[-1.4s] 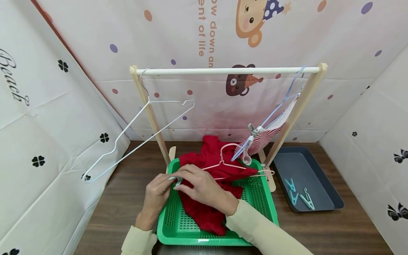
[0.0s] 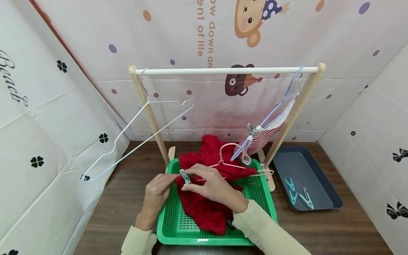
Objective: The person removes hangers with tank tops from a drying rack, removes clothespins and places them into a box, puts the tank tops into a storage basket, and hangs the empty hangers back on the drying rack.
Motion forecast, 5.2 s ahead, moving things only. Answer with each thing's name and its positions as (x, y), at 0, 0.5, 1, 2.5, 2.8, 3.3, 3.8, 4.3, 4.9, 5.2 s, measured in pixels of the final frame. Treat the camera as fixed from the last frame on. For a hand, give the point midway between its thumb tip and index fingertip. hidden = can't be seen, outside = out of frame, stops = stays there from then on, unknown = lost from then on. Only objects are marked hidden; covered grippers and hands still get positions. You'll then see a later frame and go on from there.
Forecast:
pale teal clothespin: (185, 177) (196, 179) (214, 173) (276, 162) (287, 165) (301, 167) (303, 176) (304, 181) stops
right hand: (182, 184) (194, 185) (214, 178) (277, 166) (288, 168) (303, 170) (307, 181) (310, 186) stops

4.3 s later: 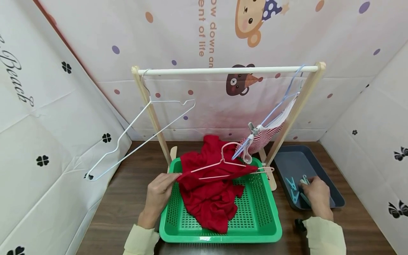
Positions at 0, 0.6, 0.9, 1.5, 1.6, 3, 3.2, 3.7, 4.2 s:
right hand: (311, 185) (312, 184) (311, 184) (312, 183) (311, 183) (246, 170) (232, 175) (211, 177) (215, 170)

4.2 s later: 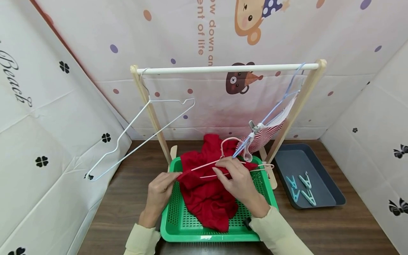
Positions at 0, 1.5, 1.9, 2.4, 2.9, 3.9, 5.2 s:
pink wire hanger: (222, 163) (218, 164) (222, 160) (225, 156) (224, 156) (217, 165) (196, 164)
left hand: (180, 176) (179, 177) (174, 176) (159, 177) (170, 178) (177, 171) (163, 175)
right hand: (216, 169) (235, 164) (238, 162) (244, 158) (243, 158) (233, 167) (243, 166)

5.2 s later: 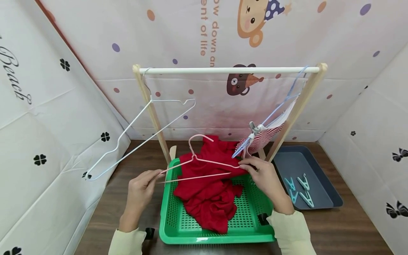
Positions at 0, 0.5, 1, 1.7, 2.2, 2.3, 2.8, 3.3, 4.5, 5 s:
pink wire hanger: (196, 164) (190, 162) (185, 159) (174, 152) (173, 147) (174, 147) stops
red tank top: (210, 167) (212, 167) (213, 168) (211, 166) (211, 166) (211, 166) (210, 165) (206, 164) stops
left hand: (163, 175) (155, 176) (148, 176) (145, 180) (153, 178) (154, 178) stops
right hand: (242, 167) (254, 162) (247, 172) (239, 173) (219, 167) (217, 163) (218, 159) (211, 155) (211, 149) (202, 178)

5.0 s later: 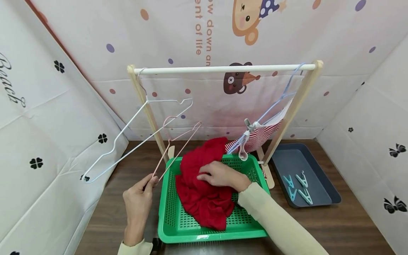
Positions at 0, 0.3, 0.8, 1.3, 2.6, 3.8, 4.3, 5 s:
pink wire hanger: (174, 146) (174, 146) (174, 146) (173, 146) (174, 146) (174, 139) (173, 135) (168, 122)
red tank top: (201, 162) (201, 168) (203, 168) (199, 170) (206, 177) (217, 190) stops
left hand: (154, 177) (154, 177) (154, 176) (154, 177) (154, 177) (150, 172) (147, 170) (140, 157)
right hand: (200, 178) (200, 163) (210, 152) (206, 183) (230, 176) (264, 181) stops

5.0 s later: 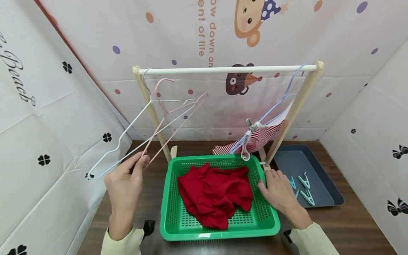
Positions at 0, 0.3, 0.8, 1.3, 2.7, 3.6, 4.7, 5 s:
blue wire hanger: (272, 110) (272, 110) (272, 110) (272, 110) (272, 110) (272, 110) (276, 104) (276, 101)
left hand: (144, 155) (142, 145) (141, 141) (142, 141) (189, 145) (238, 139) (241, 131) (240, 129)

